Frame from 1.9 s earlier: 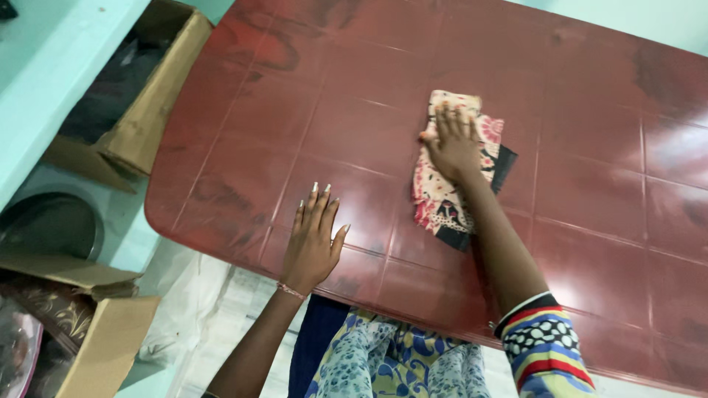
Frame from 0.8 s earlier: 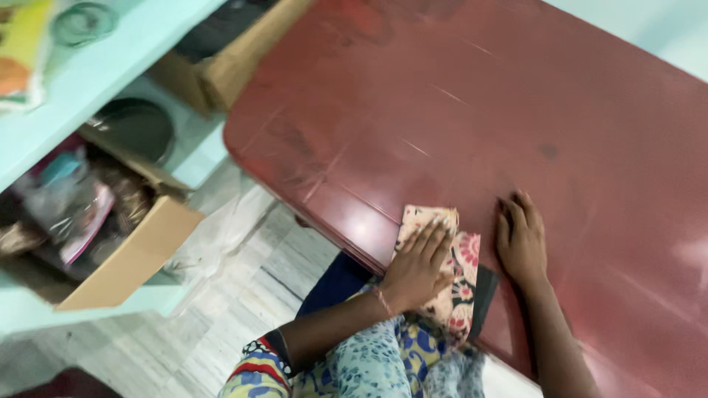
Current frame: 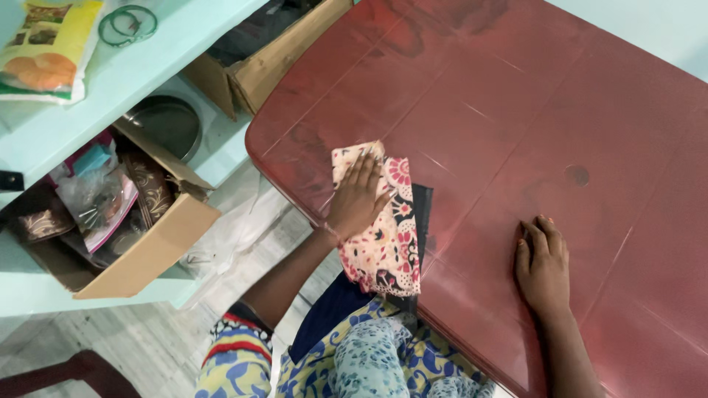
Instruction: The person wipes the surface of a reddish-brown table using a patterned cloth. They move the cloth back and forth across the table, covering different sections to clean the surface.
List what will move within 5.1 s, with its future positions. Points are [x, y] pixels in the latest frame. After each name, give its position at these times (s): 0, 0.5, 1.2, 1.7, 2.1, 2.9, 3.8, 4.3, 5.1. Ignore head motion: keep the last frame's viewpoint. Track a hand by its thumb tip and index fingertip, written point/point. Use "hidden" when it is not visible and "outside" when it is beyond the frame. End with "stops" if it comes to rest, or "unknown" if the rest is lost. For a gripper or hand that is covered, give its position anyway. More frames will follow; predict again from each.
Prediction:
pink floral cloth with black border: [382, 221] [439, 151] [347, 108] [302, 144] [363, 218] [426, 244] [306, 149] [383, 261] [476, 336]
left hand: [390, 193]/[376, 161] [453, 119]/[448, 88] [349, 75]/[330, 51] [300, 114]/[282, 90] [369, 192]/[338, 159] [438, 228]/[422, 187] [270, 139]/[247, 126] [355, 244]/[323, 229] [468, 374]/[486, 344]
right hand: [524, 242]/[530, 222] [521, 242]/[528, 227] [527, 237]/[533, 223] [514, 242]/[520, 221] [516, 244]/[522, 223] [545, 245]/[543, 234] [531, 244]/[532, 233] [517, 247]/[523, 234] [429, 369]/[448, 336]

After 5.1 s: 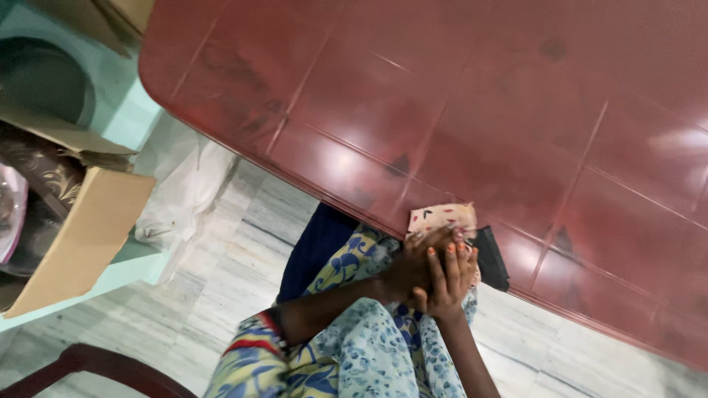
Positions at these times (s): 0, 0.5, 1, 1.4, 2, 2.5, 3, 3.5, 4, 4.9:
pink floral cloth with black border: [456, 241] [494, 242] [675, 295] outside [609, 184] [476, 209] [474, 180] [499, 93] [598, 133] [532, 246]
left hand: [454, 278]/[466, 246] [439, 210]/[434, 169] [435, 177]/[430, 144] [439, 171]/[431, 140] [426, 174]/[427, 156] [394, 172]/[388, 181] [400, 119]/[393, 91] [402, 112]/[396, 87] [402, 116]/[397, 93] [406, 114]/[405, 91]
right hand: [416, 286]/[428, 249] [460, 257]/[472, 229] [673, 304]/[696, 289] outside [577, 132]/[618, 109] [400, 206]/[408, 165] [408, 156]/[423, 122] [452, 54]/[473, 23] [566, 82]/[596, 59] [486, 244]/[505, 212]

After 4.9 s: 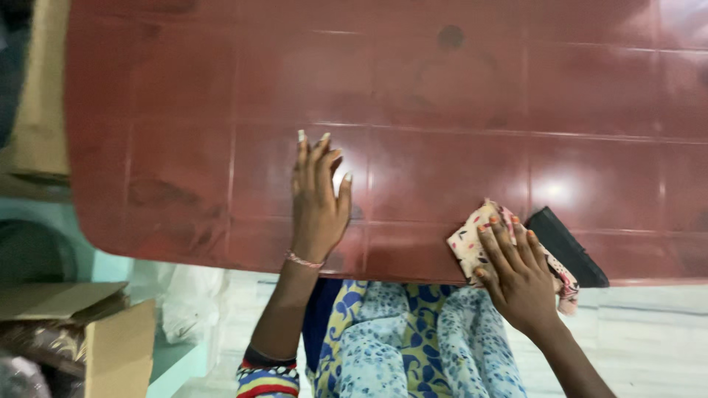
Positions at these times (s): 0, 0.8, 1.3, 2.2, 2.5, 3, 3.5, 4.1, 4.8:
pink floral cloth with black border: [522, 256] [447, 176] [590, 194] [659, 101] [685, 147] [611, 173] [562, 239] [672, 196] [698, 136]
left hand: [348, 175]/[337, 154] [338, 177]/[327, 156] [390, 171]/[381, 146] [457, 120]/[450, 90] [461, 119]/[453, 90] [466, 123]/[456, 93] [471, 126]/[464, 96] [485, 122]/[473, 82] [513, 118]/[508, 79]
right hand: [478, 267]/[484, 227] [380, 170]/[387, 129] [533, 169]/[543, 137] [626, 53]/[641, 30] [645, 112]/[660, 85] [555, 153]/[568, 122] [528, 249]/[537, 221] [630, 154]/[648, 130] [683, 76]/outside

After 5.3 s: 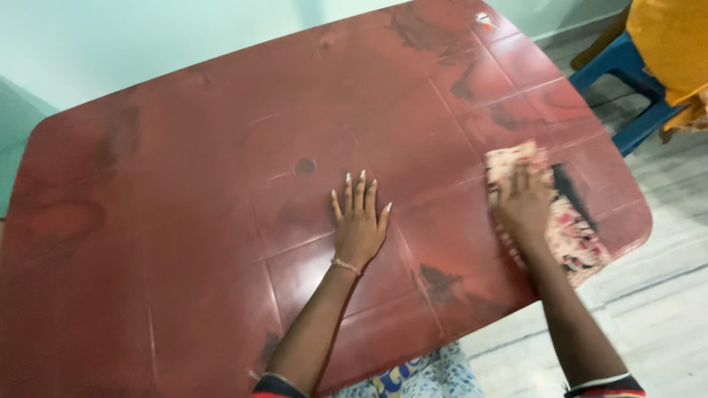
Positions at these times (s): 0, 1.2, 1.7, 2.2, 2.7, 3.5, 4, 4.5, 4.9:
pink floral cloth with black border: [544, 212] [522, 245] [435, 153] [449, 265] [345, 335] [404, 182] [318, 272] [337, 320] [223, 367]
left hand: [388, 206]/[371, 180] [379, 208]/[368, 188] [366, 196]/[351, 177] [373, 244]/[361, 220] [244, 344]/[219, 329] [258, 343]/[227, 327] [277, 359]/[257, 333] [332, 307]/[289, 289] [201, 367]/[146, 378]
right hand: [502, 181]/[522, 160] [483, 229]/[502, 201] [385, 138]/[391, 113] [390, 271]/[386, 234] [291, 378]/[275, 338] [350, 166]/[359, 140] [268, 305]/[247, 270] [318, 236]/[310, 216] [325, 239]/[316, 220]

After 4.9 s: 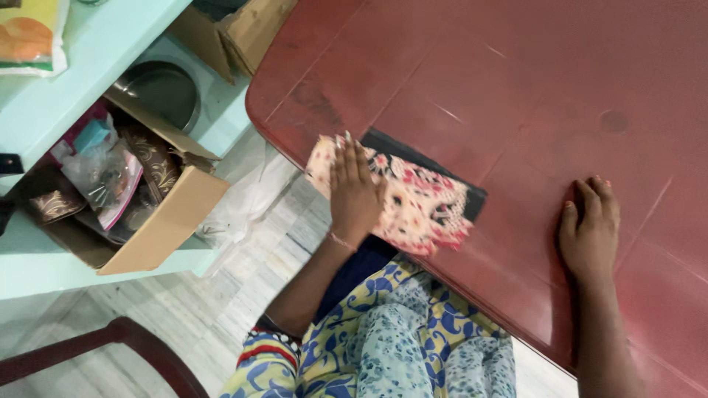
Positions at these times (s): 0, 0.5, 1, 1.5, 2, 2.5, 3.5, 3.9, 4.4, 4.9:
pink floral cloth with black border: [398, 193] [468, 167] [522, 151] [510, 107] [441, 102] [384, 170] [447, 144] [365, 68] [399, 18] [468, 70]
left hand: [386, 177]/[357, 143] [475, 157]/[461, 112] [542, 138]/[549, 106] [514, 91]/[515, 70] [433, 92]/[426, 62] [373, 160]/[351, 131] [443, 132]/[429, 94] [361, 58]/[338, 29] [396, 5]/outside [464, 53]/[461, 22]
right hand: [571, 204]/[582, 182] [568, 207]/[582, 185] [564, 210]/[577, 185] [564, 208]/[579, 187] [560, 200]/[572, 179] [566, 199]/[577, 177] [567, 203]/[576, 181] [564, 201]/[575, 179] [557, 200]/[570, 179] [562, 204]/[576, 184]

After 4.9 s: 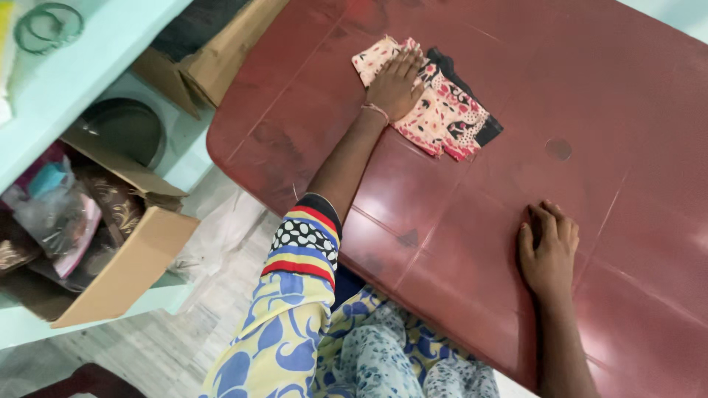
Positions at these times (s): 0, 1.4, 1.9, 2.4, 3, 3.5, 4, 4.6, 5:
pink floral cloth with black border: [428, 99] [413, 134] [417, 120] [459, 211] [560, 258] [310, 96] [602, 224] [478, 136] [298, 89]
left hand: [422, 85]/[417, 56] [414, 117]/[416, 85] [414, 106]/[415, 74] [453, 199]/[454, 181] [578, 253]/[584, 219] [308, 84]/[281, 66] [598, 223]/[610, 194] [468, 124]/[472, 98] [295, 82]/[276, 58]
right hand: [524, 227]/[535, 206] [529, 231]/[538, 212] [524, 232]/[531, 214] [570, 233]/[569, 225] [677, 258]/[673, 250] [573, 234]/[571, 225] [597, 241]/[596, 229] [609, 247]/[610, 240] [626, 245]/[617, 236]

